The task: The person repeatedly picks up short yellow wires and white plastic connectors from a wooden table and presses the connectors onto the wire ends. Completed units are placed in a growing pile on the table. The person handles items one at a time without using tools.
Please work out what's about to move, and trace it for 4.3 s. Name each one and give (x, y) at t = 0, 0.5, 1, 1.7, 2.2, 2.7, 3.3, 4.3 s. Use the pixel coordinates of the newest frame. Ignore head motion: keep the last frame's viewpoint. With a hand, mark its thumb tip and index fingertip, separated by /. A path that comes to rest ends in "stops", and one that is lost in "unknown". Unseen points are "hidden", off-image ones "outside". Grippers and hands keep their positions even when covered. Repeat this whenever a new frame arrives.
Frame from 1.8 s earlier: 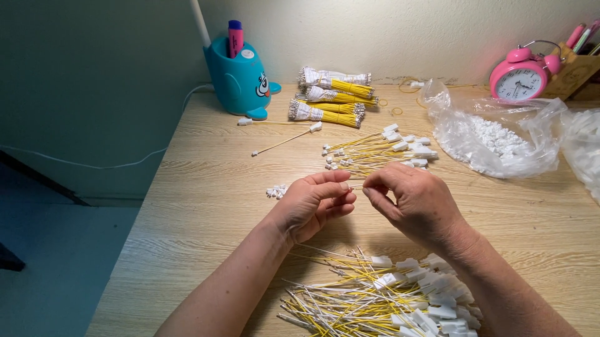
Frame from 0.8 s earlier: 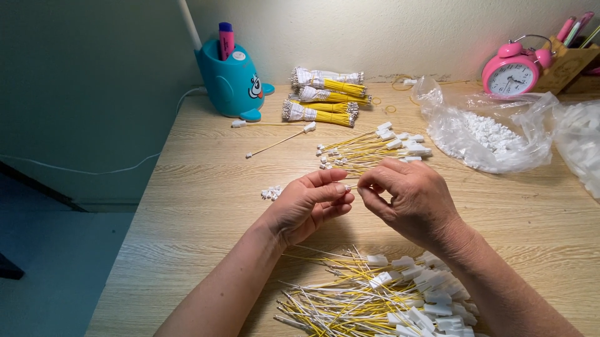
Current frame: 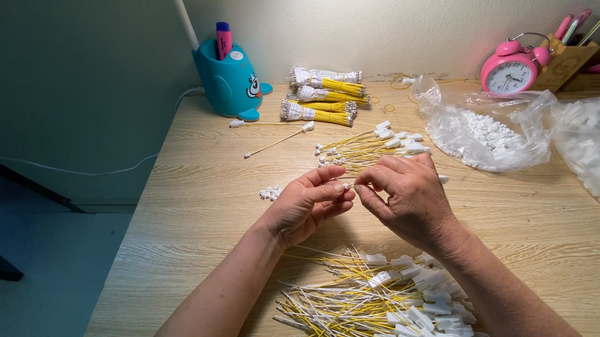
yellow and white wire pair with white plug: (353, 185) (354, 185) (354, 186) (354, 187) (355, 189) (355, 192) (351, 191) (365, 165)
small white connector: (347, 186) (347, 186) (346, 186) (347, 186) (348, 189) (349, 191) (347, 191) (329, 165)
left hand: (343, 187)/(343, 172) (343, 188)/(343, 171) (342, 188)/(342, 171) (343, 187)/(344, 171) (345, 191)/(345, 173) (346, 192)/(346, 174) (345, 190)/(345, 175) (323, 170)/(326, 160)
right hand: (356, 182)/(363, 191) (356, 181)/(363, 189) (359, 184)/(364, 192) (360, 185)/(366, 193) (360, 187)/(368, 196) (359, 187)/(368, 196) (355, 187)/(362, 196) (398, 179)/(393, 169)

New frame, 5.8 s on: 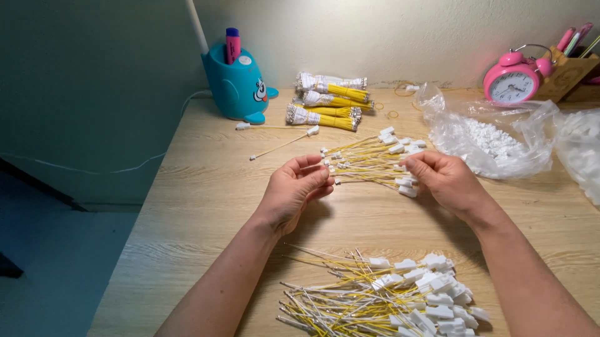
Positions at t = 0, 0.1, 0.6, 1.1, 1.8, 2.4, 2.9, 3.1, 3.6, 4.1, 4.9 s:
yellow and white wire pair with white plug: (341, 258) (341, 258) (336, 259) (360, 237) (385, 202) (383, 216) (351, 204) (352, 204) (348, 209) (349, 207) (354, 199)
left hand: (327, 173)/(320, 159) (327, 172)/(320, 159) (333, 176)/(332, 164) (341, 182)/(349, 178) (341, 199)/(345, 199) (340, 206)/(345, 209) (345, 209)/(350, 198) (302, 179)/(309, 164) (298, 192)/(298, 192) (296, 184)/(297, 184) (342, 193)/(346, 181)
right hand: (408, 157)/(400, 166) (410, 155)/(408, 159) (374, 268)/(374, 261) (399, 243)/(408, 244) (430, 208)/(431, 210) (396, 192)/(392, 194) (351, 206)/(351, 216) (356, 206)/(356, 214) (354, 213)/(353, 217) (354, 211)/(352, 212) (359, 203)/(357, 203)

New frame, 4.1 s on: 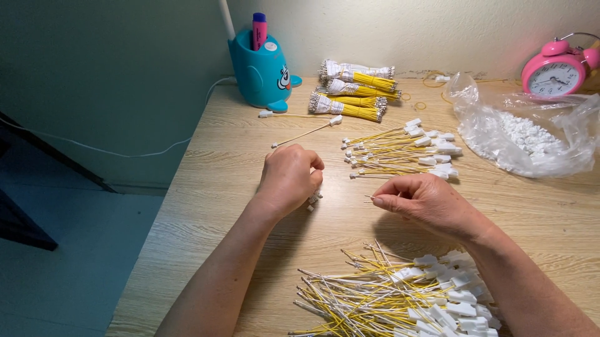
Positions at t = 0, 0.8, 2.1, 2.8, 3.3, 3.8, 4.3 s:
small white connector: hidden (368, 183) (370, 197) stops
left hand: (318, 173)/(319, 173) (365, 184)/(370, 172) (368, 199)/(371, 181) (368, 202)/(372, 182) (368, 206)/(371, 185) (367, 205)/(372, 185) (366, 201)/(369, 180)
right hand: (376, 202)/(374, 204) (382, 194)/(380, 195) (386, 200)/(388, 205) (385, 198)/(393, 210) (385, 198)/(396, 208) (386, 198)/(395, 208) (386, 197)/(390, 204)

